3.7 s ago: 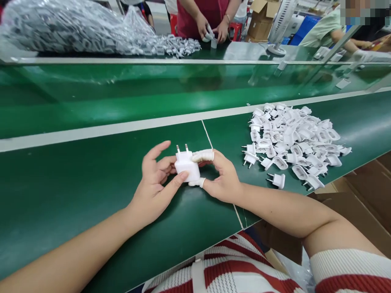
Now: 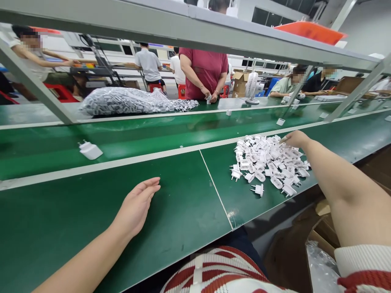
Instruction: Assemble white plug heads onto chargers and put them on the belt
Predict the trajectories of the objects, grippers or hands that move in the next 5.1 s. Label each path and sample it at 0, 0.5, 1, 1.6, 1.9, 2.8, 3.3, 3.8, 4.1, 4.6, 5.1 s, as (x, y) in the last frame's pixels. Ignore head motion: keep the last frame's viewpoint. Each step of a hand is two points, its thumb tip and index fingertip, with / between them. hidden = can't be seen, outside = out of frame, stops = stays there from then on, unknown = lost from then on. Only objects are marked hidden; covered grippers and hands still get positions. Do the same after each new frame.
white two-pin plug head: hidden (217, 154) (179, 182) (177, 182) (173, 181) (175, 183) (175, 180) (169, 182) (174, 184) (184, 189) (184, 189)
left hand: (160, 183)/(160, 178) (186, 188)/(183, 175) (180, 187)/(179, 179) (174, 179)/(178, 184) (172, 178)/(176, 181) (176, 184)/(178, 180) (174, 178)/(180, 179) (174, 178)/(175, 178) (177, 187)/(181, 185) (181, 193)/(183, 188) (209, 143)/(206, 139)
right hand: (280, 139)/(282, 141) (219, 154)/(219, 149) (182, 183)/(182, 178) (187, 174)/(184, 175) (190, 170)/(184, 173) (193, 168)/(185, 169) (190, 172)/(187, 173) (198, 164)/(187, 169) (190, 171)/(182, 175) (183, 185)/(181, 185) (187, 194)/(180, 187)

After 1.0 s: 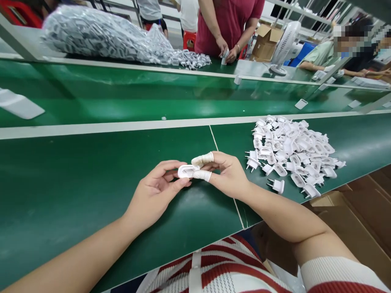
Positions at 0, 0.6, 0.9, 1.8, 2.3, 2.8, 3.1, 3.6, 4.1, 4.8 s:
white two-pin plug head: (188, 171) (183, 169) (179, 167) (181, 170) (181, 166) (173, 168) (181, 171) (193, 179) (190, 174) (199, 165)
white charger body: (301, 104) (301, 104) (301, 104) (301, 104) (301, 104) (301, 104) (301, 104) (301, 104) (301, 104) (245, 107)
left hand: (189, 177)/(187, 165) (181, 166)/(185, 171) (178, 164)/(182, 166) (184, 173)/(186, 166) (181, 164)/(187, 165) (180, 165)/(181, 163) (184, 176)/(189, 174) (188, 182)/(192, 178) (227, 120)/(224, 114) (255, 110)/(252, 105)
right hand: (192, 175)/(191, 165) (199, 161)/(194, 161) (203, 156)/(193, 157) (207, 153)/(196, 153) (204, 160)/(199, 159) (217, 150)/(199, 154) (204, 158)/(190, 159) (193, 176)/(188, 171) (194, 179)/(185, 170) (188, 188)/(185, 180)

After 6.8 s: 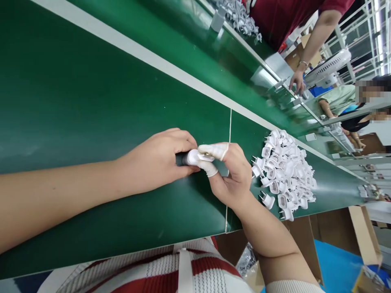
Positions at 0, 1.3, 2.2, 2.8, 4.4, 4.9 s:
white two-pin plug head: (195, 157) (204, 191) (216, 134) (215, 142) hidden hidden
white charger body: (185, 159) (200, 159) (199, 148) (200, 154) outside outside
left hand: (200, 167)/(198, 162) (189, 154)/(213, 153) (207, 164)/(202, 139) (198, 154)/(210, 144) unknown
right hand: (204, 159)/(198, 150) (208, 176)/(209, 140) (210, 166)/(209, 143) (212, 165)/(211, 146) (236, 145)/(240, 129) (251, 194)/(261, 180)

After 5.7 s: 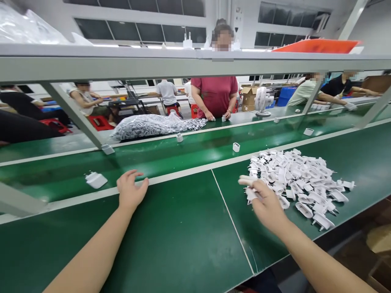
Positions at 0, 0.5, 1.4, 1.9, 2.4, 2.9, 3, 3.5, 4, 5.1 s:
white two-pin plug head: (252, 194) (216, 213) (218, 203) (218, 192) (197, 206) (192, 210) (192, 211) (192, 212) (185, 197) (189, 199)
white charger body: (236, 147) (236, 147) (230, 155) (208, 198) (196, 211) (195, 214) (194, 215) (190, 216) (186, 207) (190, 210)
left hand: (146, 178)/(143, 176) (157, 180)/(155, 182) (217, 156)/(216, 152) (203, 211)/(201, 202) (207, 216)/(209, 213) (206, 216)/(208, 214) (206, 216)/(208, 214) (206, 215)/(208, 216) (192, 196)/(201, 215) (193, 200)/(202, 216)
right hand: (249, 189)/(239, 185) (209, 226)/(203, 208) (216, 211)/(207, 203) (214, 192)/(214, 187) (203, 207)/(200, 203) (201, 208)/(199, 206) (202, 209)/(200, 208) (204, 209)/(203, 208) (204, 214)/(202, 186) (201, 221)/(199, 200)

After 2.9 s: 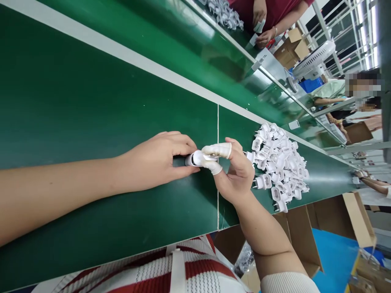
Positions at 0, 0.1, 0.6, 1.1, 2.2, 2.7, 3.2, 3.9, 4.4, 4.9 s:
white two-pin plug head: (199, 158) (195, 157) (191, 158) (209, 134) (208, 140) (197, 150) (201, 144) outside outside hidden
white charger body: (191, 160) (190, 161) (187, 160) (201, 154) (204, 162) (196, 172) (200, 164) outside hidden hidden
white two-pin plug head: (248, 167) (248, 167) (248, 167) (248, 167) (248, 167) (248, 167) (248, 167) (237, 161) (228, 157) (222, 158)
white charger body: (294, 125) (294, 125) (294, 125) (294, 125) (294, 125) (294, 125) (294, 125) (294, 125) (294, 125) (229, 97)
left hand: (201, 167)/(200, 162) (200, 166)/(200, 162) (201, 166)/(198, 164) (211, 137)/(202, 167) (201, 141)/(202, 169) (193, 134)/(191, 162) (203, 159)/(201, 159) (127, 13)/outside (198, 62)/(188, 21) (251, 107)/(248, 96)
right hand: (205, 158)/(203, 153) (203, 158)/(201, 155) (202, 157)/(203, 156) (212, 172)/(226, 129) (198, 175)/(211, 146) (190, 189)/(202, 153) (194, 176)/(203, 149) (236, 160)/(239, 142) (237, 163)/(226, 147) (230, 163)/(219, 157)

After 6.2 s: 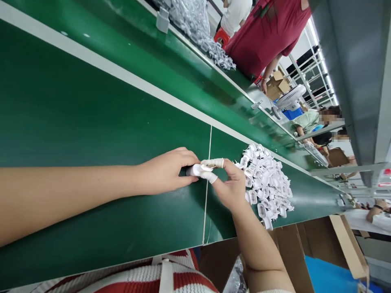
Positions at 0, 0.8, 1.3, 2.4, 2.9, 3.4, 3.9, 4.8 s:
white two-pin plug head: (199, 169) (198, 170) (196, 168) (205, 160) (208, 160) (209, 157) (206, 157) (135, 19)
white charger body: (191, 171) (190, 171) (188, 170) (206, 177) (206, 176) (207, 173) (206, 168) (142, 27)
left hand: (199, 177)/(201, 174) (195, 174)/(197, 177) (196, 174)/(197, 176) (212, 185)/(206, 186) (209, 164)/(212, 183) (209, 154)/(207, 182) (201, 157)/(208, 168) (144, 43)/(132, 31)
right hand: (202, 169)/(204, 164) (202, 169)/(203, 165) (203, 167)/(204, 167) (193, 194)/(211, 160) (195, 195)/(208, 165) (197, 192)/(212, 161) (199, 181)/(209, 153) (204, 171)/(210, 145)

